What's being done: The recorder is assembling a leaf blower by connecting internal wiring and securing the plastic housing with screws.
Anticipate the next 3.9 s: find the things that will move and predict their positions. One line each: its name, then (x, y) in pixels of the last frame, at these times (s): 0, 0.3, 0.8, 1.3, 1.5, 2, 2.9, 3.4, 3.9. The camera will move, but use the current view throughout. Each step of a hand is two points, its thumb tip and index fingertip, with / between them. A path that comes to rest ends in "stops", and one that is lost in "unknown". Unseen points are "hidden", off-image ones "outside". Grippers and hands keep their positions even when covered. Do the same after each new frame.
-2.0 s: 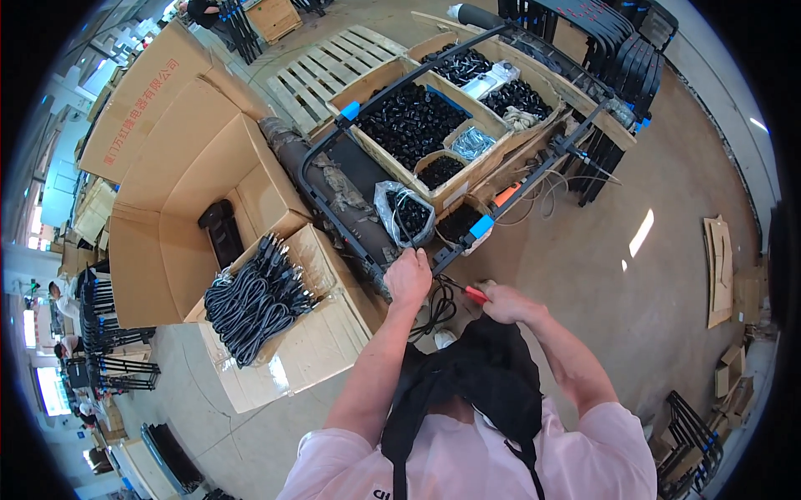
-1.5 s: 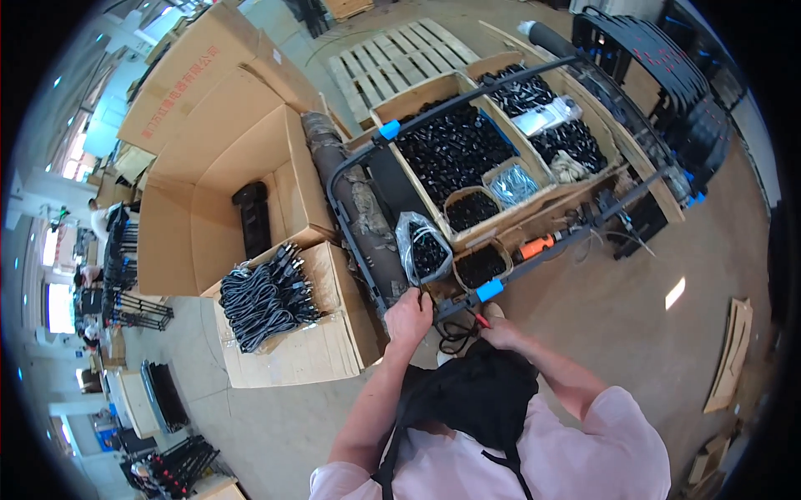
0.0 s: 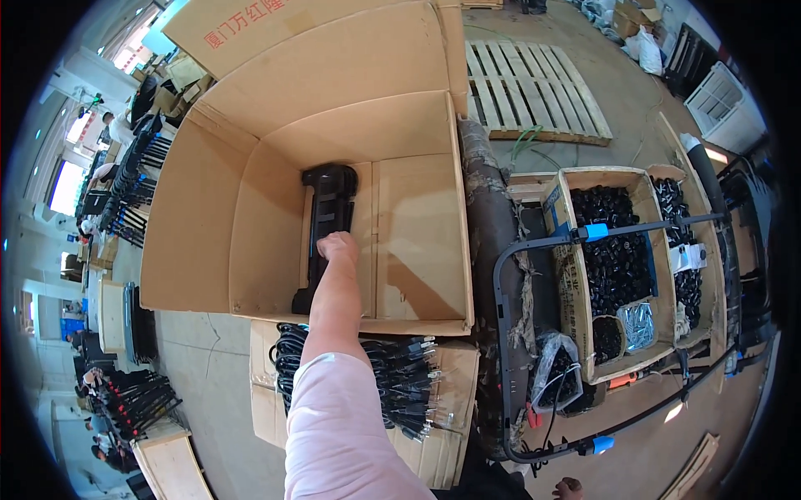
black vented plastic housing cover: (327, 230) (315, 212) (528, 340) (521, 360) (521, 361) (527, 366) stops
orange pneumatic screwdriver: (622, 380) (622, 380) (622, 380) (622, 380) (622, 380) (622, 380) (617, 368) (645, 373) (659, 435)
left hand: (345, 246)/(340, 245) (306, 205)/(297, 210) (489, 377)/(486, 360) (504, 421)/(484, 403) (501, 421)/(483, 402) (597, 403)/(596, 396) (563, 397)/(567, 390) (569, 382)/(566, 385) (601, 386)/(601, 393)
right hand: (561, 482)/(562, 479) (565, 488)/(569, 476) (561, 403)/(565, 370) (533, 393)/(534, 375) (533, 394)/(534, 372) (648, 437)/(639, 443) (592, 371)/(599, 375) (628, 379)/(621, 374) (643, 434)/(645, 422)

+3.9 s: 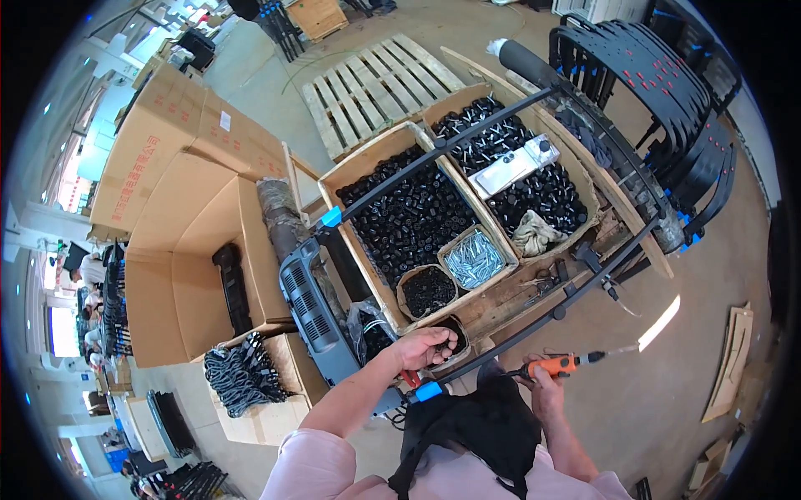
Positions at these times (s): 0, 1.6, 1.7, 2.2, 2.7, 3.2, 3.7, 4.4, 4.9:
orange pneumatic screwdriver: (553, 366) (456, 345) (444, 350) (397, 360) (344, 364) (302, 349) (291, 343) stops
handful of small black screws: (442, 347) (403, 345) (399, 349) (383, 362) (359, 355) hidden hidden hidden hidden
left hand: (447, 333)/(454, 340) (380, 337)/(406, 324) (377, 340)/(403, 328) (360, 345)/(386, 338) (337, 340)/(357, 333) (344, 349)/(353, 339) (348, 350)/(357, 340) (347, 348)/(357, 339) (351, 346)/(360, 351)
right hand: (539, 369)/(546, 353) (446, 345)/(440, 308) (438, 350)/(430, 312) (396, 361)/(388, 326) (351, 369)/(338, 338) (307, 355)/(297, 326) (298, 351)/(288, 324) (299, 349)/(289, 323) (300, 352)/(287, 331)

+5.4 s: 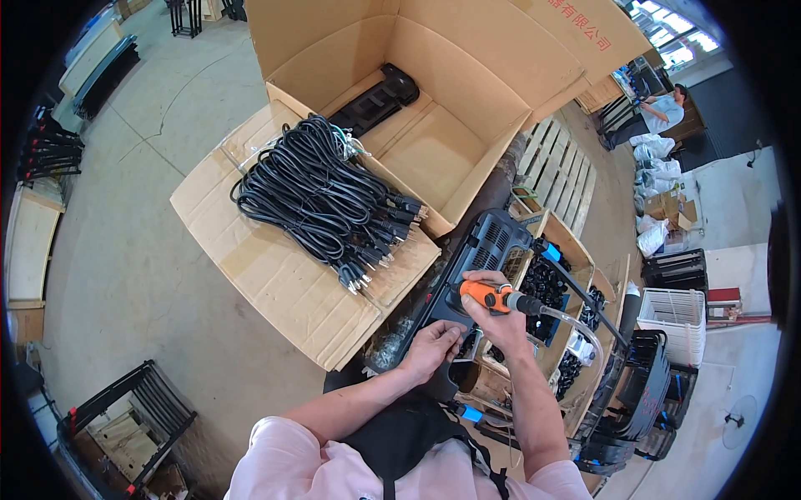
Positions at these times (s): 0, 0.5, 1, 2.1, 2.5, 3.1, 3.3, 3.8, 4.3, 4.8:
orange pneumatic screwdriver: (489, 296) (521, 376) (513, 445) (496, 433) (484, 427) (491, 432) (489, 437) (480, 441) (456, 420) (452, 416)
handful of small black screws: hidden (443, 354) (447, 411) hidden hidden hidden (420, 412) (421, 404) stops
left hand: (460, 328)/(464, 332) (447, 332)/(455, 342) (448, 390)/(458, 396) (439, 379)/(448, 369) (442, 375)/(445, 368) (421, 398)/(430, 401) (425, 393)/(433, 398) (419, 384)/(431, 390) (423, 394)/(434, 399) (423, 397)/(433, 403)
right hand: (467, 302)/(472, 279) (500, 377)/(517, 349) (494, 446)/(512, 425) (477, 435)/(492, 413) (466, 429)/(477, 410) (467, 434)/(479, 412) (468, 440)/(480, 418) (460, 440)/(471, 421) (439, 424)/(444, 403) (435, 420)/(439, 401)

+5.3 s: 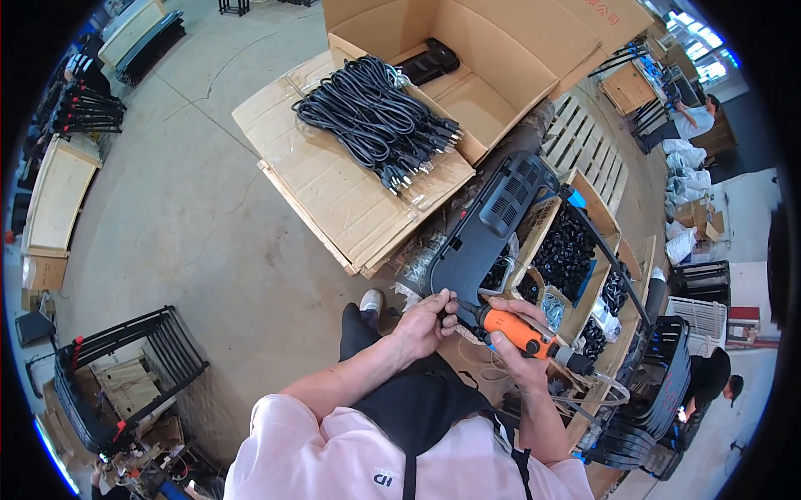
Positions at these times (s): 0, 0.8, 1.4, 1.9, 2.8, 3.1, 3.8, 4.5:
orange pneumatic screwdriver: (519, 334) (503, 289) (479, 274) (526, 285) (614, 191) (595, 181) (593, 179) (601, 172)
handful of small black screws: (443, 315) hidden hidden (451, 279) hidden hidden (544, 211) (544, 193)
left hand: (444, 289)/(453, 297) (449, 286)/(461, 294) (442, 284)/(450, 294) (455, 252)/(463, 264) (540, 228)/(548, 235) (541, 221)/(547, 225) (541, 193)/(548, 199) (539, 174)/(548, 179)
right hand: (494, 337)/(510, 305) (479, 288)/(494, 262) (457, 273)/(464, 253) (501, 288)/(520, 255) (600, 187)/(606, 176) (583, 180)/(588, 169) (580, 179)/(584, 167) (587, 172)/(591, 156)

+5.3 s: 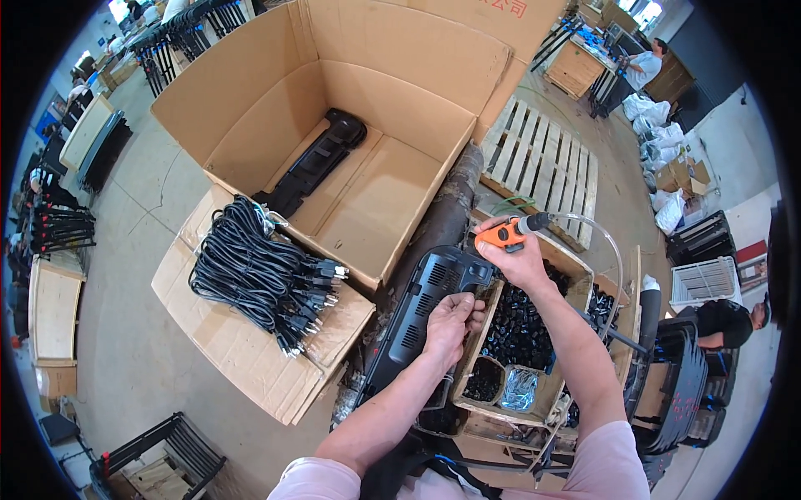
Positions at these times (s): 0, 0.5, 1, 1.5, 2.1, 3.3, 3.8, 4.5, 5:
orange pneumatic screwdriver: (503, 234) (511, 265) (483, 273) (449, 260) (476, 274) (595, 408) (556, 343) (549, 351) (549, 351)
handful of small black screws: (462, 296) (451, 304) (440, 292) hidden hidden hidden hidden hidden hidden
black rubber foot: hidden hidden hidden hidden hidden hidden (499, 344) (492, 385) (471, 396)
left hand: (469, 296)/(474, 298) (438, 278)/(451, 284) (426, 272)/(441, 273) (450, 331)/(463, 331) (420, 367)/(436, 369) (494, 356)/(495, 342) (496, 351)/(499, 340) (494, 378)/(497, 383) (467, 395)/(472, 392)
right hand: (481, 247)/(485, 231) (490, 274)/(493, 242) (466, 281)/(469, 246) (437, 268)/(441, 245) (454, 273)/(467, 240) (571, 398)/(581, 382) (535, 340)/(538, 337) (514, 384)/(513, 382) (501, 384)/(497, 384)

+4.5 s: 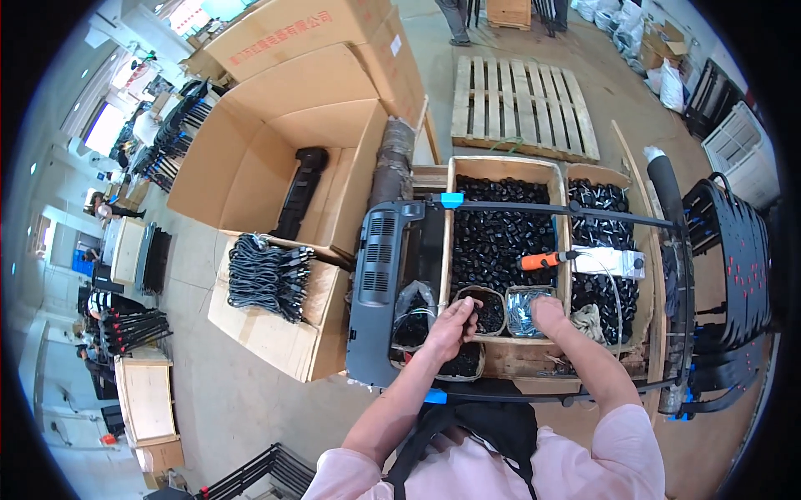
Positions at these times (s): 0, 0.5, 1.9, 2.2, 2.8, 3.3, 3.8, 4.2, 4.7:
black rubber foot: (472, 307) (456, 324) (362, 333) (364, 329) hidden hidden hidden hidden hidden
black rubber foot: hidden hidden hidden hidden (383, 330) (382, 321) (371, 250) (376, 237) hidden
silver bolt: hidden (474, 313) hidden hidden (376, 325) hidden hidden hidden hidden
left hand: (470, 300)/(479, 305) (448, 323)/(459, 321) (375, 366)/(386, 361) (372, 362)/(381, 352) (374, 332)/(389, 328) (378, 321)/(394, 321) (375, 313)/(399, 315) (387, 329)/(407, 330) (407, 336)/(424, 337)
right hand: (535, 311)/(535, 310) (478, 303)/(477, 305) (365, 339)/(361, 324) (369, 333)/(362, 320) (373, 314)/(375, 310) (378, 319)/(378, 311) (372, 259)/(372, 247) (376, 245)/(375, 234) (474, 299)/(474, 296)

